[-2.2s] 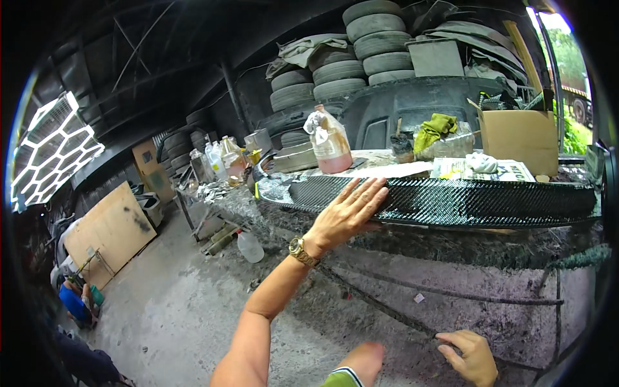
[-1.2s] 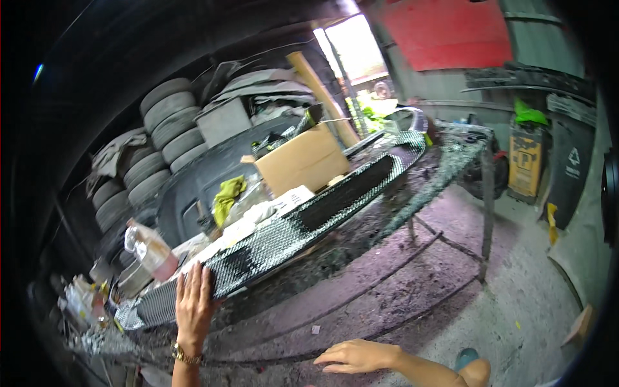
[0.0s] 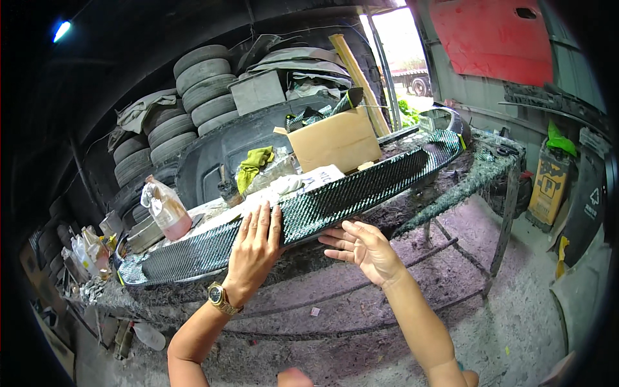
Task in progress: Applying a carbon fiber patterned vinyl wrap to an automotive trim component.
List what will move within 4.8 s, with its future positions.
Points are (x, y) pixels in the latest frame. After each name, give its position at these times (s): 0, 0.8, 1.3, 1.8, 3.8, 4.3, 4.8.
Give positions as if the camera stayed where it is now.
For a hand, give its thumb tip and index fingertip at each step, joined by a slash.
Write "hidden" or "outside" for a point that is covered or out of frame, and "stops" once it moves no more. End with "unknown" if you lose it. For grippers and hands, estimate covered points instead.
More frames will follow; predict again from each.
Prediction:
left hand: (282, 244)/(275, 204) (292, 239)/(282, 200) (288, 237)/(281, 198) (289, 235)/(281, 195) (282, 239)/(284, 201) (280, 231)/(279, 200) (251, 264)/(239, 218)
right hand: (348, 220)/(335, 224) (360, 223)/(351, 213) (361, 219)/(350, 210) (361, 214)/(351, 205) (377, 206)/(362, 202) (372, 224)/(364, 215) (381, 290)/(367, 265)

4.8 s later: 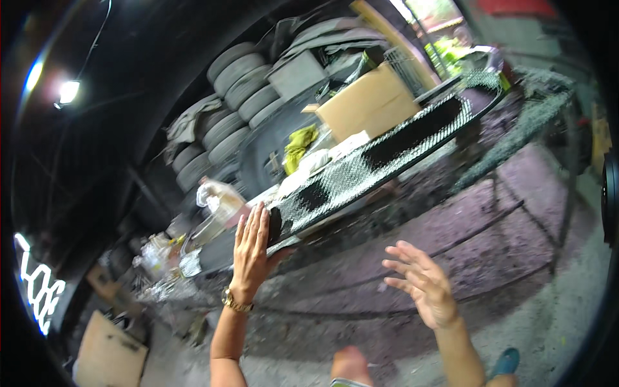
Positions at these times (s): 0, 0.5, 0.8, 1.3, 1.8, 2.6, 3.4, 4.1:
left hand: (286, 249)/(263, 207) (227, 284)/(205, 246) (234, 260)/(216, 230) (257, 245)/(242, 217) (264, 243)/(252, 211) (293, 249)/(295, 239) (298, 232)/(299, 229) (296, 233)/(296, 229)
right hand: (409, 272)/(399, 242) (336, 338)/(327, 328) (329, 345)/(319, 338) (335, 339)/(328, 332) (345, 334)/(337, 325) (281, 240)/(261, 194) (327, 219)/(286, 188) (329, 220)/(288, 189)

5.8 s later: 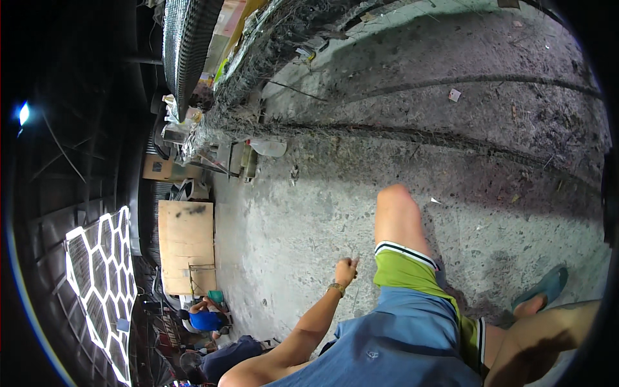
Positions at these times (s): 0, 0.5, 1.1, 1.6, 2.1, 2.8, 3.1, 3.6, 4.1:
left hand: (355, 255)/(354, 263) (188, 127)/(164, 121) (208, 110)/(171, 100) (216, 95)/(177, 87) unknown

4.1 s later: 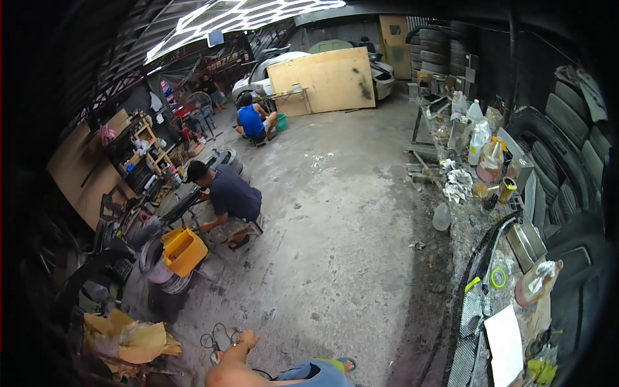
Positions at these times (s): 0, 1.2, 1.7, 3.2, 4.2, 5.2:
left hand: (260, 333)/(252, 337) (438, 336)/(436, 341) (450, 335)/(449, 341) (445, 318)/(440, 326) outside outside
right hand: outside (437, 372)/(433, 367) (446, 372)/(445, 367) (371, 374)/(371, 375) outside unknown

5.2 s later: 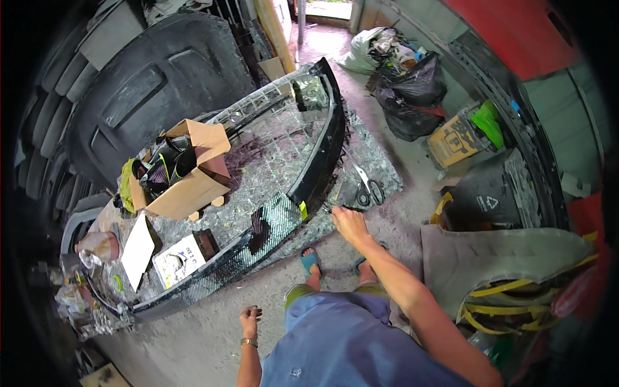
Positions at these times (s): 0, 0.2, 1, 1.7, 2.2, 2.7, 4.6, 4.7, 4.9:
small black carbon fiber scrap: (329, 207) (334, 210) (398, 138) hidden hidden hidden hidden hidden hidden
left hand: (256, 305)/(258, 305) (262, 314)/(265, 314) (334, 295)/(337, 297) (320, 212)/(313, 223) (323, 205)/(326, 209) (392, 139)/(389, 142) (268, 357)/(273, 354) (261, 355)/(265, 351) (210, 346)/(212, 341)
right hand: (332, 214)/(338, 212) (336, 215)/(342, 215) (400, 140)/(401, 142) (419, 68)/(415, 69) (398, 115)/(395, 119) (385, 136)/(384, 140) (348, 256)/(348, 257) (343, 258)/(344, 258) (324, 266)/(326, 265)

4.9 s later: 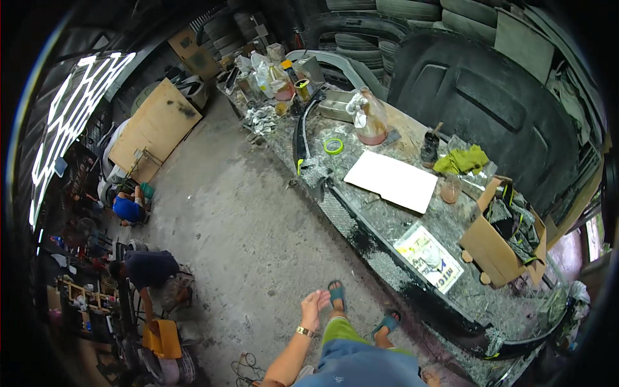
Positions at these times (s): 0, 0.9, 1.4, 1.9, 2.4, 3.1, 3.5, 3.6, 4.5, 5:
left hand: (318, 289)/(323, 289) (305, 185)/(311, 188) (308, 186)/(311, 189) (311, 181)/(307, 188) (318, 179)/(313, 184) (316, 178)/(300, 182) (322, 214)/(323, 194) (325, 219)/(324, 198) (321, 202)/(325, 182) (308, 196)/(322, 177)
right hand: (422, 368)/(419, 368) (386, 354)/(387, 352) (384, 349)/(384, 351) (385, 344)/(385, 348) (384, 338)/(384, 342) (380, 336)/(380, 340) (380, 336)/(380, 341) (378, 335)/(378, 339) (350, 316)/(352, 315) (317, 200)/(325, 184)

